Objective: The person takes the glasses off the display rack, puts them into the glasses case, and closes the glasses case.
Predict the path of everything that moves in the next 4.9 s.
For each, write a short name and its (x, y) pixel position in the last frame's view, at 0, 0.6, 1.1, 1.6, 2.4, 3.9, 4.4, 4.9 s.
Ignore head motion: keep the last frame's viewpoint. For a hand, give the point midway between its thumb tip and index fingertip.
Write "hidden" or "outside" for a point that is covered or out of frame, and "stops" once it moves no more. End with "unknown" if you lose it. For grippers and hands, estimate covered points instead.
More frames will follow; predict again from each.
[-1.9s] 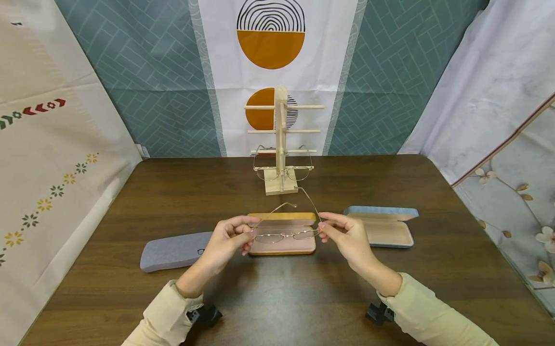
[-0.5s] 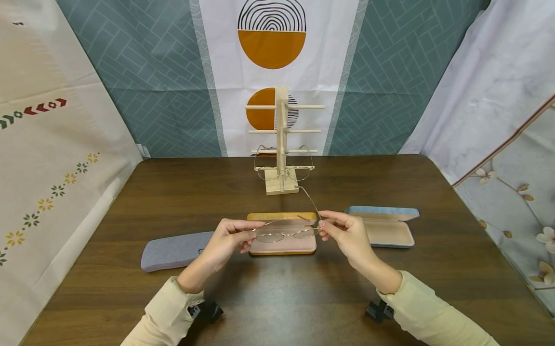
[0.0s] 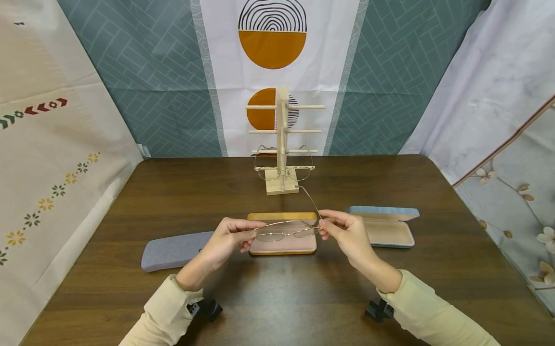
right hand: (318, 217) (317, 218) (316, 219) (314, 219) (312, 218) (310, 222) stops

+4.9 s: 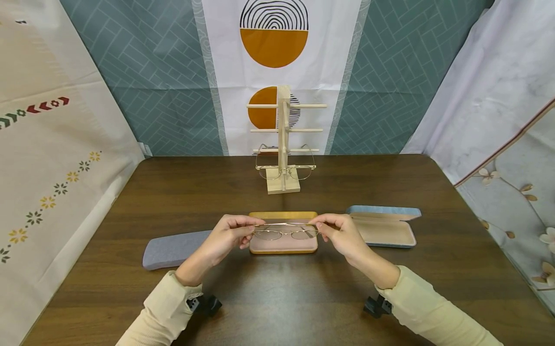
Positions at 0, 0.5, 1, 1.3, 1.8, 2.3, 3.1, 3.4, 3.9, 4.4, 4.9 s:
left hand: (257, 227) (258, 228) (258, 233) (257, 233) (256, 230) (255, 231) (253, 235) stops
right hand: (311, 225) (312, 226) (312, 226) (312, 226) (312, 230) (312, 233) (310, 233) stops

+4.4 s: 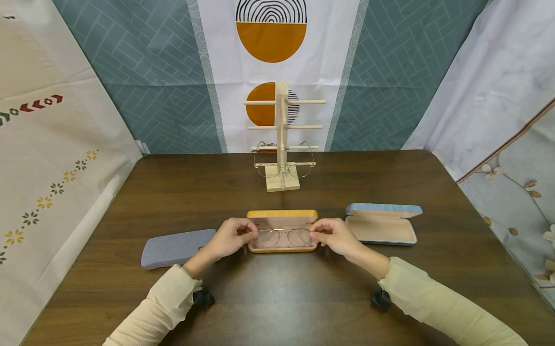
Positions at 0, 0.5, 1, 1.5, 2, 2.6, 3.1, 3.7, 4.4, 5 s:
left hand: (254, 236) (254, 237) (255, 235) (253, 233) (254, 234) (253, 234) (247, 233) (244, 222) (251, 213) (253, 216)
right hand: (308, 235) (306, 236) (306, 235) (306, 235) (305, 234) (308, 232) (312, 231) (317, 222) (311, 215) (309, 214)

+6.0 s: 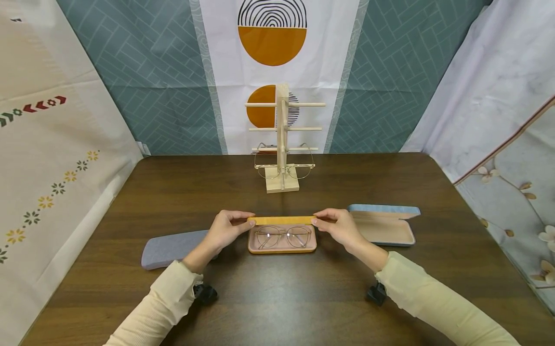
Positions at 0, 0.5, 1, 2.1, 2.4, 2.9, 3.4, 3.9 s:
left hand: (252, 221) (252, 224) (254, 227) (252, 232) (252, 233) (252, 239) (248, 227) (246, 214)
right hand: (310, 220) (310, 222) (311, 225) (311, 230) (311, 231) (312, 236) (315, 226) (316, 211)

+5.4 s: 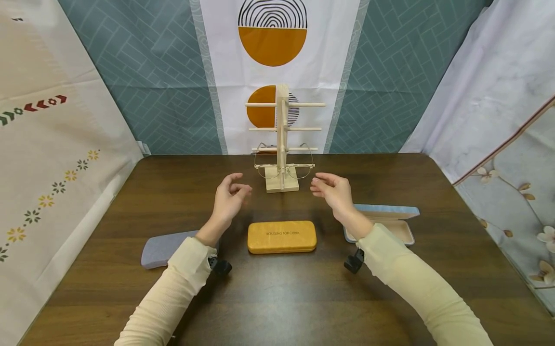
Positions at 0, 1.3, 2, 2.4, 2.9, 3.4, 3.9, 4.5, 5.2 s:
gold wire-frame glasses: (284, 168) (284, 168) (284, 168) (284, 167) (284, 167) (284, 167) (284, 169) (284, 173) (285, 181)
left hand: (243, 179) (249, 160) (253, 160) (253, 161) (253, 159) (251, 160) (251, 162) (251, 167) (250, 173)
right hand: (312, 176) (309, 163) (309, 162) (309, 161) (310, 161) (311, 161) (313, 164) (314, 168) (316, 174)

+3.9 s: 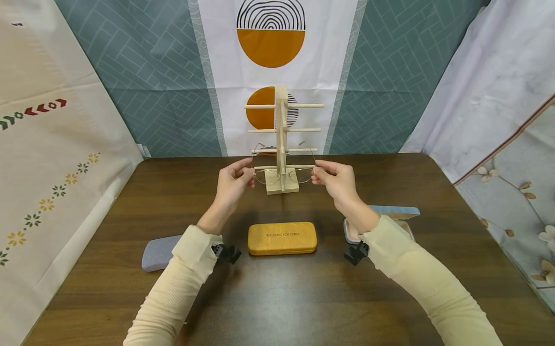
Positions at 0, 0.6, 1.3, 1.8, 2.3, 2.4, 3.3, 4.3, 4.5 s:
gold wire-frame glasses: (284, 170) (284, 175) (284, 182) (285, 191) (285, 197) (285, 198) (286, 211) stops
left hand: (251, 164) (250, 168) (249, 174) (251, 181) (249, 188) (249, 190) (250, 201) (253, 207) (254, 207)
right hand: (312, 165) (313, 168) (316, 175) (317, 182) (316, 189) (316, 190) (317, 201) stops

